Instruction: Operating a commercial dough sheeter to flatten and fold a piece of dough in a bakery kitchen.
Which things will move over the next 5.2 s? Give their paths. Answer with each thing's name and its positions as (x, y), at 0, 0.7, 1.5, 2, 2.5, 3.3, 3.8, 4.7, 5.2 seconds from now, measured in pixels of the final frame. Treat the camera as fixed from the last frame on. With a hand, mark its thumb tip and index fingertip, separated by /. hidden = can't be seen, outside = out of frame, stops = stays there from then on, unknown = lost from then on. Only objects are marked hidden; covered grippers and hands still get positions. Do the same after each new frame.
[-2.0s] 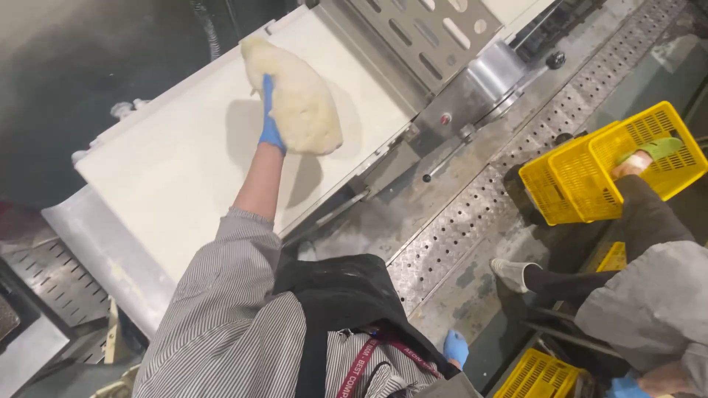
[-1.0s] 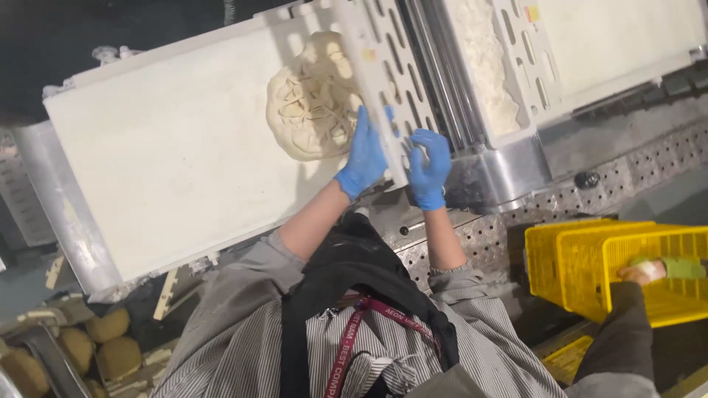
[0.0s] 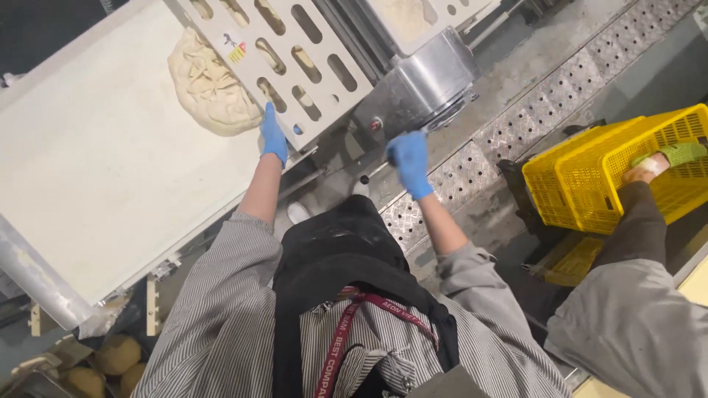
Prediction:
slotted white safety guard: (282, 61) (245, 72) (229, 75) (216, 90) stops
slotted white safety guard: (465, 11) (465, 11) (465, 11) (465, 11) (465, 11) outside outside stops
thickness lever with large black knob: (400, 153) (322, 186) (322, 186) (298, 202) (347, 153) (364, 146) (363, 146) (373, 135) (391, 133)
direction bar with small black ball ends: (382, 168) (375, 151) (378, 157) (366, 163) (380, 146) (399, 141) (399, 141) (360, 159) (359, 169)
left hand: (269, 104)/(276, 103) (242, 134)/(247, 145) (244, 148)/(240, 158) (280, 192)/(295, 192) (326, 149)/(338, 156) (388, 132)/(384, 104) (384, 130)/(383, 103) (385, 127)/(382, 105) (398, 136)/(398, 118)
right hand: (415, 139)/(408, 138) (432, 138)/(429, 109) (420, 139)/(428, 114) (411, 149)/(405, 126) (414, 140)/(418, 130) outside (425, 30)/(428, 19) (416, 146)/(406, 126) (414, 155)/(400, 130)

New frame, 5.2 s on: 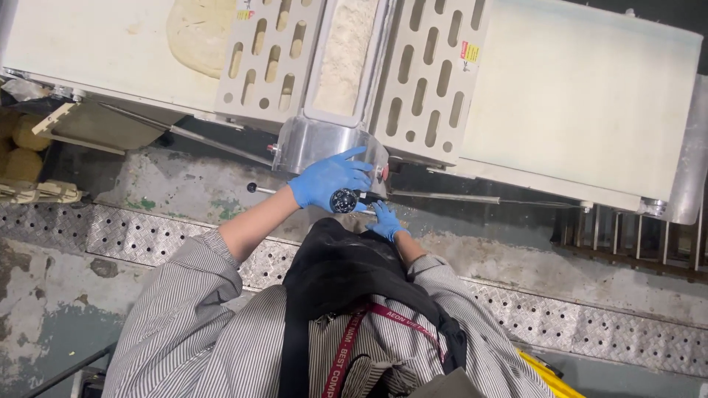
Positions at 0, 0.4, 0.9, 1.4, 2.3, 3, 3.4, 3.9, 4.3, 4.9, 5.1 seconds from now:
piece of dough: (201, 33) (201, 33) (384, 62) (494, 80) (147, 27) stops
thickness lever with large black knob: (343, 201) (342, 205) (326, 204) (321, 201) (349, 205) (354, 203) (357, 201) stops
left hand: (352, 207)/(363, 195) (360, 204)/(363, 199) (352, 198)/(357, 193) (338, 204)/(355, 189) (354, 203)/(349, 193) (357, 204)/(349, 194) (361, 200)/(354, 192) (360, 201)/(354, 187) (361, 198)/(353, 189) stops
right hand: (365, 228)/(372, 202) (445, 184)/(442, 184) (481, 111)/(488, 104) (490, 120)/(508, 119) (365, 218)/(370, 217) (372, 215)/(374, 213) (373, 219)/(376, 211) stops

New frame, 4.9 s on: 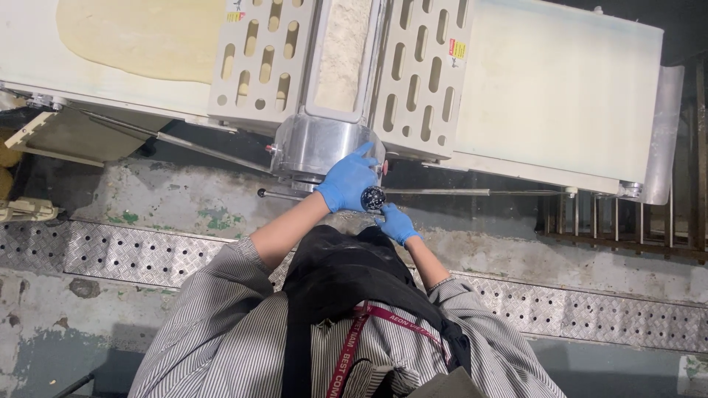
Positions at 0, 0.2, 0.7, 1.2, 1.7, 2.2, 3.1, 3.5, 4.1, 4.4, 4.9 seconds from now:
piece of dough: (142, 35) (142, 35) (142, 35) (142, 35) (142, 35) (142, 35) (493, 81) (520, 79) (538, 83) (516, 93) (572, 76)
slotted white safety guard: (420, 75) (420, 75) (420, 75) (440, 42) (424, 49) (425, 53) (413, 56) stops
thickness lever with large black knob: (373, 199) (374, 199) (387, 206) (376, 175) stops
left hand: (374, 199)/(363, 188) (378, 198)/(367, 189) (387, 218)/(391, 192) (365, 156)/(367, 158) (374, 170)/(371, 163) (427, 142)/(411, 121) (411, 184)/(400, 164) (345, 213)/(346, 221) (375, 197)/(377, 194) (416, 125)/(398, 130) (551, 112)/(539, 103)
right hand: (374, 219)/(379, 206) (373, 222)/(379, 208) (399, 217)/(401, 207) (389, 132)/(380, 103) (393, 28)/outside (437, 125)/(440, 96) (551, 120)/(556, 131) (563, 93)/(560, 85) (539, 121)/(559, 98) (548, 121)/(573, 100) (575, 123)/(559, 117)

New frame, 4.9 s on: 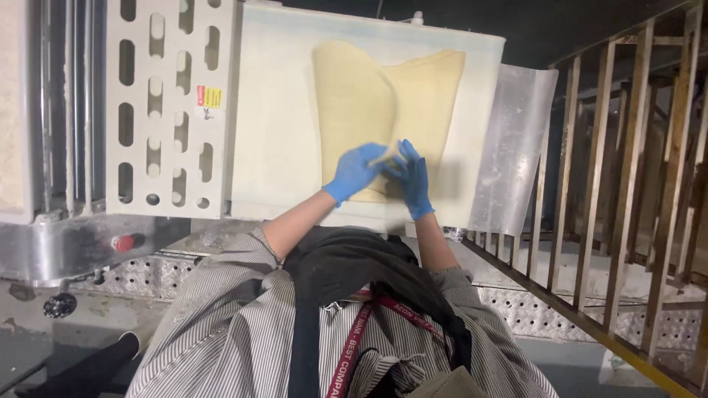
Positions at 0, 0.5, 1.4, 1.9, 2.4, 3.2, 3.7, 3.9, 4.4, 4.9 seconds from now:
piece of dough: (382, 116) (427, 132) (450, 125) (430, 129) (319, 76) (221, 167) (154, 241) stops
slotted white safety guard: (169, 108) (169, 108) (169, 108) (169, 108) (169, 108) (169, 108) (169, 108) (188, 136) (208, 124) (257, 113)
thickness lever with large black knob: (60, 305) (60, 305) (60, 305) (60, 305) (60, 305) (60, 305) outside (39, 246) (120, 189) (120, 189)
direction bar with small black ball ends: (116, 269) (116, 269) (116, 269) (116, 269) (116, 269) (116, 269) (116, 269) (116, 269) (176, 246) (203, 229)
left hand: (377, 151)/(371, 136) (416, 121)/(423, 101) (451, 107)/(459, 97) (407, 121)/(426, 114) (290, 28)/(300, 21) (237, 203)/(231, 187) outside/(2, 269) (15, 240)/(36, 231) (188, 233)/(175, 210) (212, 221)/(185, 193)
right hand: (417, 156)/(407, 143) (392, 178)/(392, 171) (415, 200)/(420, 207) (408, 188)/(424, 172) (386, 119)/(378, 97) (268, 134)/(262, 117) (270, 162)/(264, 148) (277, 183)/(282, 171) (300, 171)/(305, 163) (345, 150)/(354, 142)

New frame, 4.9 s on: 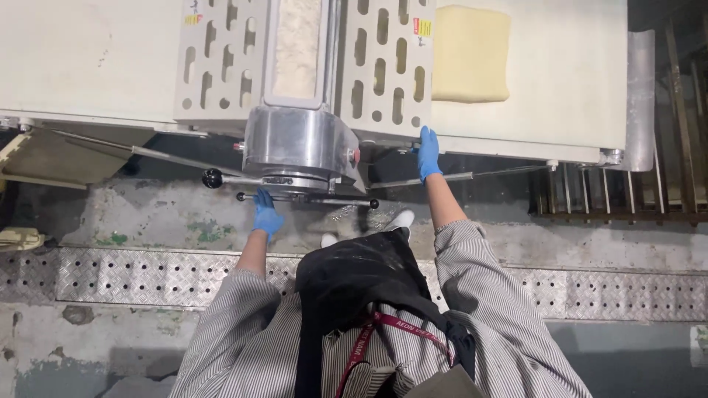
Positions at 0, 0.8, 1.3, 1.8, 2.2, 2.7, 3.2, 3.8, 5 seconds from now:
thickness lever with large black knob: (211, 178) (211, 178) (205, 191) (220, 186) (274, 190) (278, 190) (277, 190) (316, 190) (318, 188)
direction bar with small black ball ends: (306, 200) (302, 210) (287, 214) (290, 208) (284, 204) (285, 206) (285, 207) (290, 207) (292, 207)
left hand: (287, 216)/(263, 188) (275, 211)/(255, 191) (182, 168)/(205, 182) (198, 163)/(212, 178) (301, 200)/(305, 169) (306, 195)/(316, 175) (306, 193)/(316, 175) (326, 189)/(321, 182) (323, 190)/(327, 187)
right hand: (423, 129)/(424, 127) (412, 150)/(415, 143) (348, 206)/(350, 207) (347, 221)/(345, 200) (346, 226)/(344, 197) (346, 227)/(345, 199) (347, 227)/(345, 200) (346, 217)/(350, 207) (350, 214)/(354, 206)

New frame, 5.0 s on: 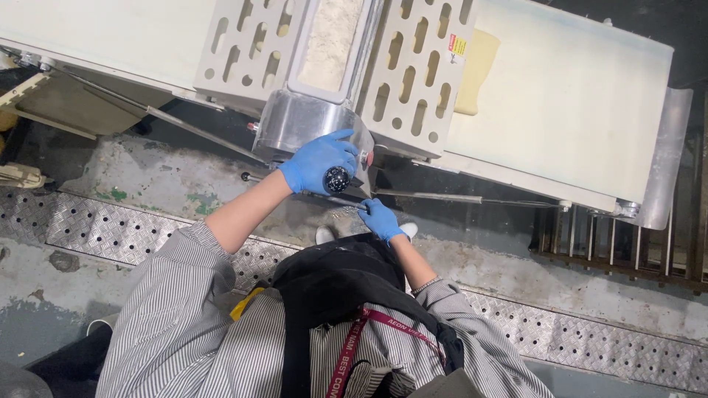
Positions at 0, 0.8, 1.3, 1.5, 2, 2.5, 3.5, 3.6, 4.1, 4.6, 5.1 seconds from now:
piece of dough: (476, 72) (476, 72) (476, 72) (476, 72) (476, 72) (476, 72) (476, 72) (476, 72) (476, 72) (476, 72) (577, 77)
thickness lever with large black knob: (336, 178) (340, 176) (339, 177) (339, 179) (359, 195) (383, 175) (438, 127) stops
direction bar with small black ball ends: (308, 191) (308, 192) (306, 192) (307, 191) (299, 192) (284, 197) (284, 197) (284, 197) (284, 197) (284, 197) (276, 216)
left hand: (344, 180)/(348, 178) (345, 178)/(348, 178) (346, 180)/(348, 178) (347, 181)/(349, 177) (361, 199)/(355, 187) (408, 207)/(406, 177) (426, 133)/(399, 105) (425, 133)/(399, 106) (422, 140)/(394, 117) (392, 202)/(375, 190) (316, 218)/(319, 226)
right hand: (358, 211)/(363, 204) (358, 212)/(362, 204) (358, 212)/(362, 204) (358, 212)/(362, 204) (360, 216)/(365, 201) (488, 220)/(483, 229) (525, 149)/(553, 136) (524, 149)/(552, 135) (518, 142)/(542, 125) (524, 130)/(522, 126) (572, 158)/(579, 156)

